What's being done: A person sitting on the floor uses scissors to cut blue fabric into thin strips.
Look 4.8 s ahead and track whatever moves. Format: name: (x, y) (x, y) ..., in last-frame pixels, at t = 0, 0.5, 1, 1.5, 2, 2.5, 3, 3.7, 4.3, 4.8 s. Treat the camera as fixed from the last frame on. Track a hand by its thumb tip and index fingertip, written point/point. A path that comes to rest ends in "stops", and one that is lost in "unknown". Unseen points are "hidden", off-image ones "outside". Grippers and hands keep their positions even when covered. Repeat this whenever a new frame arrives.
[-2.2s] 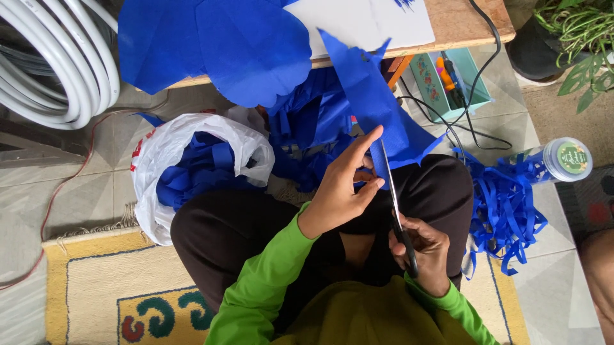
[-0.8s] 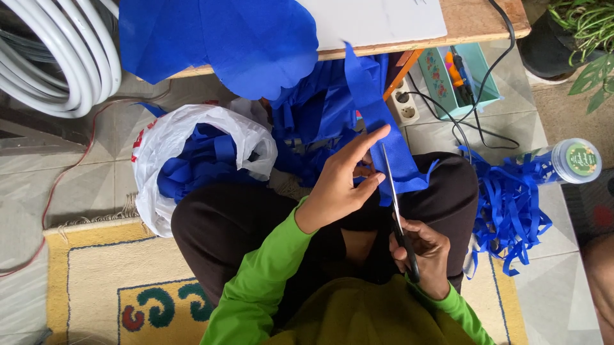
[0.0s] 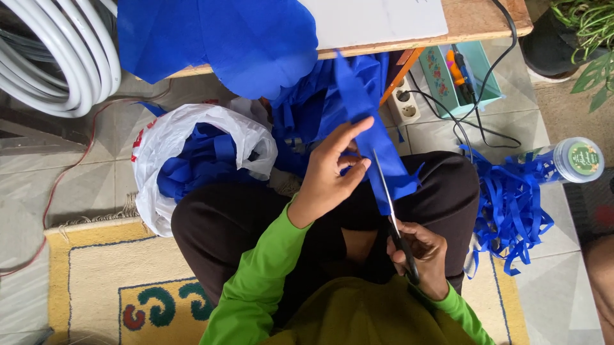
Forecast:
black-handled scissors: (394, 220) (400, 221) (397, 218) (402, 215) (394, 217) (398, 216) (398, 214) (405, 212) (410, 211) (405, 211)
pointed blue fabric piece: (374, 142) (387, 149) (387, 150) (392, 159) (381, 162) (383, 159) (386, 162) (394, 162) (396, 162) (392, 159)
left hand: (369, 160)/(371, 120) (380, 171)/(385, 129) (381, 172)/(385, 125) (389, 181)/(388, 124) (376, 161)/(374, 121) (381, 167)/(385, 126) (386, 171)/(388, 126) (393, 181)/(394, 125) (398, 189)/(399, 128) (395, 174)/(390, 127)
right hand: (395, 258)/(393, 222) (401, 256)/(398, 224) (399, 252)/(398, 222) (400, 247)/(399, 219) (390, 243)/(394, 216) (398, 252)/(397, 219) (397, 251)/(397, 218) (404, 250)/(403, 218) (409, 245)/(407, 213) (397, 242)/(405, 214)

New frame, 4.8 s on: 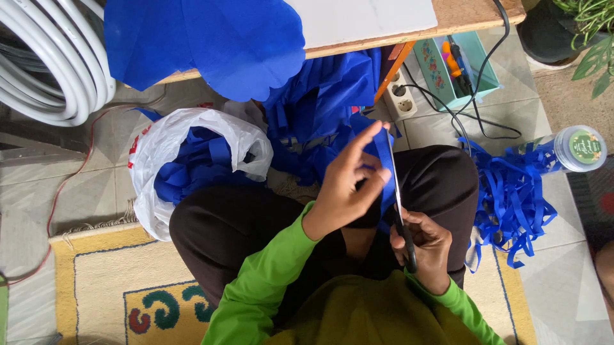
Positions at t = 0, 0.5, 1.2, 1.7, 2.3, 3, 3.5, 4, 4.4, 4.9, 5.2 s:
black-handled scissors: (399, 209) (383, 216) (389, 213) (396, 211) (408, 216) (414, 222) (462, 190) (456, 204) stops
pointed blue fabric piece: (382, 158) (369, 169) (377, 169) (379, 169) (363, 177) (360, 190) (363, 181) (372, 174) (386, 172) (517, 165) hidden
left hand: (385, 173)/(379, 126) (365, 153)/(347, 138) (377, 162)/(359, 146) (380, 165)/(366, 144) (372, 164)/(374, 165) (367, 177)/(373, 179) (368, 162)/(373, 155) (368, 160)/(365, 162) (380, 164)/(385, 145) (316, 133)/(315, 124) (361, 164)/(351, 135)
right hand: (392, 241)/(399, 212) (397, 254)/(389, 219) (395, 251)/(393, 219) (401, 250)/(397, 214) (423, 256)/(410, 219) (418, 258)/(414, 219) (448, 211)/(470, 188) (434, 219)/(453, 201) (394, 199)/(384, 184) (527, 174)/(519, 177) (508, 198)/(531, 185)

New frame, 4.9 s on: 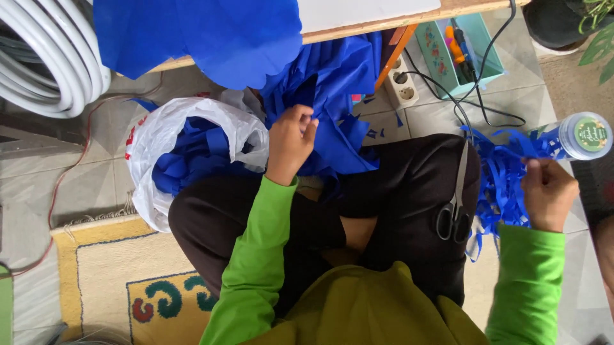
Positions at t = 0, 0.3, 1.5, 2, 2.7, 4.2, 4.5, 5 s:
black-handled scissors: (457, 199) (457, 199) (457, 199) (457, 199) (457, 199) (368, 208) (367, 209) (372, 209)
scallop-edged blue fabric piece: (347, 153) (348, 151) (384, 136) (395, 130) (373, 111) (355, 112) stops
left hand: (317, 122)/(315, 112) (363, 153)/(353, 123) (370, 166)/(381, 116) (366, 154)/(380, 130) (356, 140)/(344, 101) (353, 151)/(342, 100) (353, 151)/(341, 100) (356, 153)/(348, 101)
right hand: (534, 162)/(525, 165) (513, 187)/(537, 174) (405, 165)/(409, 151) (406, 163)/(413, 152) (447, 231)/(466, 214) (389, 235)/(387, 203) stops

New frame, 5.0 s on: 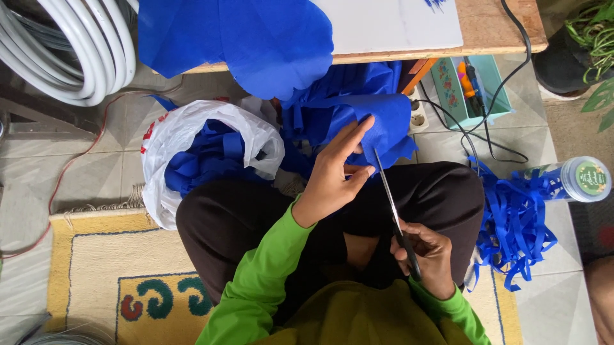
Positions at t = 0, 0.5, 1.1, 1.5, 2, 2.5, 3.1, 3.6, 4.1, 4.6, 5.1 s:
scallop-edged blue fabric piece: (380, 128) (393, 139) (388, 143) (395, 145) (399, 148) (411, 153) (392, 150) (387, 163) (388, 170) (394, 167) (385, 169)
left hand: (371, 168)/(371, 119) (383, 179)/(386, 129) (370, 157)/(367, 121) (383, 170)/(384, 132) (383, 174)/(385, 132) (392, 184)/(393, 134) (384, 168)/(384, 130) (387, 175)/(391, 137) (387, 178)/(389, 134) (394, 186)/(393, 132) (379, 159)/(383, 138)

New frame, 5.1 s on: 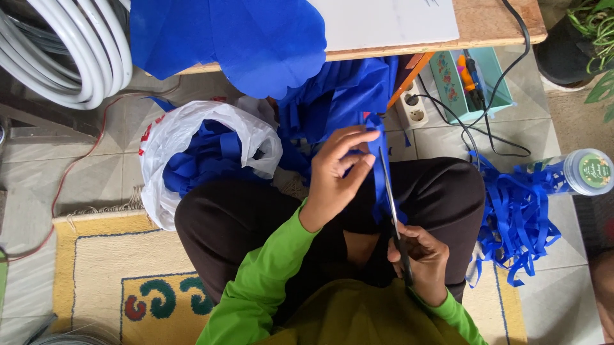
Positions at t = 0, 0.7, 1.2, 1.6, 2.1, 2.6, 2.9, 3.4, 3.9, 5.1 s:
black-handled scissors: (394, 220) (398, 221) (398, 219) (405, 218) (407, 216) (424, 217) (415, 223) (416, 221) (426, 215) (455, 227)
scallop-edged blue fabric piece: (380, 168) (384, 173) (380, 175) (386, 173) (392, 174) (370, 158) (369, 159) (385, 171) (388, 167) (359, 152)
left hand: (373, 158)/(377, 136) (382, 164)/(384, 149) (385, 165)/(386, 151) (394, 172)/(396, 157) (398, 176)/(402, 162) (387, 168)/(387, 161) (378, 167)/(379, 160) (383, 175)/(387, 172) (384, 172)/(387, 167) (365, 155)/(336, 109)
right hand: (389, 251)/(396, 225) (398, 260)/(396, 226) (398, 258)/(396, 227) (404, 255)/(401, 223) (402, 250)/(405, 224) (423, 256)/(419, 222) (425, 263)/(409, 229) (424, 259)/(415, 226) (423, 247)/(426, 219) (442, 252)/(458, 227)

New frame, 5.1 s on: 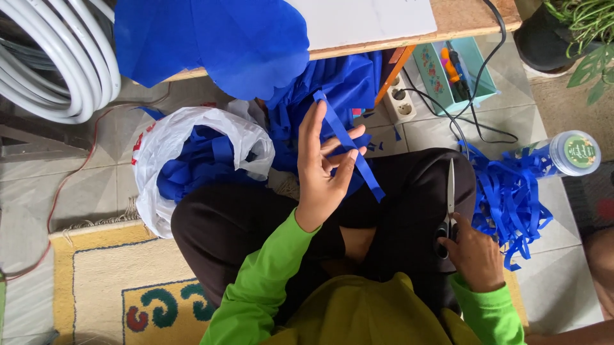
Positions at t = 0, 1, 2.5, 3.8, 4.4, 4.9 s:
black-handled scissors: (450, 217) (455, 218) (450, 217) (402, 209) (399, 211) (395, 210)
scallop-edged blue fabric piece: (349, 146) (414, 185) hidden hidden hidden hidden
rectangular blue fabric piece: hidden (334, 170) (329, 167) (364, 83) (349, 86) (348, 91)
left hand: (355, 149)/(324, 105) (416, 202)/(414, 158) (330, 186)/(325, 183) (367, 140)/(346, 86) (362, 138)/(363, 115) (358, 149)/(366, 111)
right hand: (440, 242)/(453, 216) (420, 230)/(408, 201) (438, 245)/(453, 232) (424, 252)/(398, 216) (410, 253)/(394, 213) (402, 250)/(402, 213)

